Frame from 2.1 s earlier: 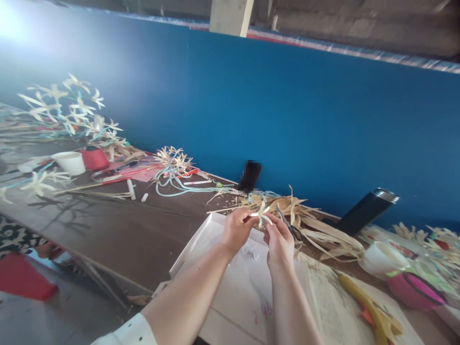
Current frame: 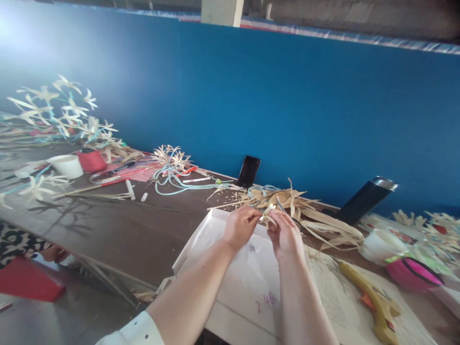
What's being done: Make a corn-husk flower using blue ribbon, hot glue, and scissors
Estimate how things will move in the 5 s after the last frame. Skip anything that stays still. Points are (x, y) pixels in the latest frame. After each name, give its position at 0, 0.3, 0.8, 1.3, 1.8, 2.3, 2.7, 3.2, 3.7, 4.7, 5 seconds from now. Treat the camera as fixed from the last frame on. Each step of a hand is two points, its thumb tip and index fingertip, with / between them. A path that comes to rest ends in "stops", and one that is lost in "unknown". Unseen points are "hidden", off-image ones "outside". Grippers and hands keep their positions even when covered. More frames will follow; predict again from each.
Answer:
small corn-husk flower with blue ribbon: (267, 214) (266, 214) (263, 209) (258, 205) (259, 204) (262, 202) (260, 205) (260, 204) (263, 209) (264, 209) (264, 205)
left hand: (259, 216)/(263, 218) (258, 215)/(263, 216) (257, 211)/(260, 210) (257, 209)/(256, 208) (261, 209)/(257, 208) (257, 204)/(260, 201) (252, 200)/(254, 201) (262, 208)/(259, 210) (264, 210)/(262, 211) (265, 212)/(265, 211) (265, 213)/(266, 208)
right hand: (272, 210)/(273, 212) (271, 210)/(273, 212) (271, 211)/(272, 210) (258, 213)/(257, 208) (257, 212)/(257, 212) (261, 210)/(261, 211) (259, 211)/(260, 211) (255, 213)/(254, 214) (257, 213)/(257, 216) (261, 213)/(260, 216) (262, 214)/(261, 210)

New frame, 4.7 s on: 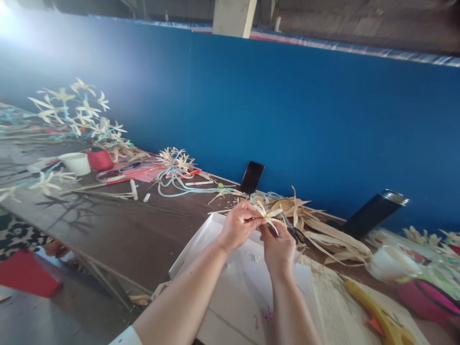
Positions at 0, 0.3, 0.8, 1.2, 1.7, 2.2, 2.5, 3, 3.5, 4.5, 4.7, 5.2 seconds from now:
small corn-husk flower with blue ribbon: (266, 217) (266, 213) (269, 214) (268, 216) (267, 213) (266, 213) (267, 214) (263, 215) (263, 217) (254, 209) stops
left hand: (266, 220)/(267, 219) (266, 222)/(268, 216) (268, 224)/(265, 210) (267, 219)/(265, 220) (266, 219)/(261, 213) (266, 218)/(264, 216) (265, 217)/(263, 215) (261, 218)/(262, 219) (261, 219)/(261, 219) (251, 212)/(251, 213) stops
right hand: (262, 221)/(261, 224) (263, 222)/(262, 218) (267, 222)/(266, 218) (263, 220)/(262, 220) (263, 220)/(264, 220) (264, 220)/(265, 220) (263, 220)/(263, 220) (262, 221)/(262, 220) (262, 221)/(262, 219) (353, 210)/(366, 207) (305, 229)/(303, 229) (296, 233)/(301, 228)

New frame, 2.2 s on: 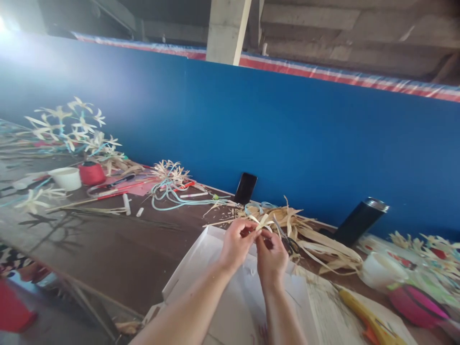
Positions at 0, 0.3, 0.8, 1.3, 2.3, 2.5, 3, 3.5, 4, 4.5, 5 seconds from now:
small corn-husk flower with blue ribbon: (260, 224) (261, 226) (257, 227) (258, 229) (248, 221) (249, 221) (250, 220) (254, 225) (255, 227) (258, 229) (262, 232)
black-handled scissors: (286, 241) (286, 241) (286, 241) (286, 241) (286, 241) (286, 241) (286, 240) (299, 251) (264, 305) (261, 303) (273, 302)
left hand: (260, 230)/(258, 228) (259, 229)/(257, 227) (255, 230)/(257, 231) (255, 231)/(255, 231) (246, 224)/(246, 225) (246, 224)/(246, 226) (247, 224)/(247, 225) (248, 227)/(252, 226) (251, 227)/(252, 227) (252, 228)/(254, 227) (255, 231)/(257, 231)
right hand: (258, 232)/(259, 231) (257, 232)/(258, 231) (257, 233)/(256, 232) (256, 233)/(257, 231) (338, 220)/(350, 216) (298, 239)/(297, 239) (291, 243)/(295, 238) (308, 251)/(305, 240) (269, 305)/(262, 288) (274, 304)/(267, 288) (282, 303)/(275, 287)

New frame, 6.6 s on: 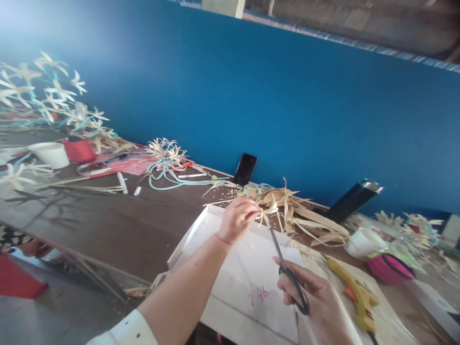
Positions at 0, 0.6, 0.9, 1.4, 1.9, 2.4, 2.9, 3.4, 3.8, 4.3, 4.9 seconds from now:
black-handled scissors: (286, 269) (286, 271) (286, 271) (286, 270) (289, 271) (297, 272) (292, 269) (295, 272) (296, 271) (294, 272) (293, 273)
right hand: (283, 274)/(277, 260) (282, 274)/(276, 262) (280, 276)/(277, 262) (280, 272)/(276, 260) (289, 275)/(279, 261) (296, 273)/(287, 259) (291, 274)/(281, 258) (295, 277)/(284, 262) (295, 277)/(285, 259) (291, 278)/(284, 261) (291, 278)/(283, 261)

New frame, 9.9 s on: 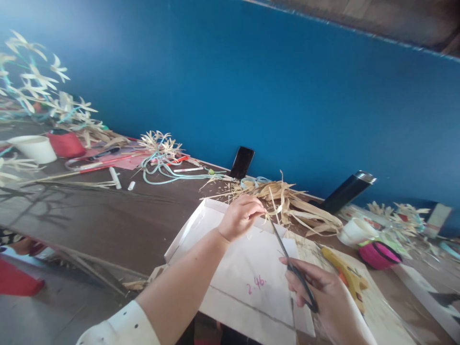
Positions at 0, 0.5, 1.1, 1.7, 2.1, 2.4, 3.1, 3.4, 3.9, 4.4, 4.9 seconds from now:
right hand: (288, 271)/(282, 261) (288, 270)/(281, 260) (288, 270)/(282, 260) (288, 271)/(283, 260) (286, 271)/(282, 259) (287, 277)/(283, 259) (289, 271)/(287, 256) (291, 271)/(289, 256) (292, 271)/(291, 256) stops

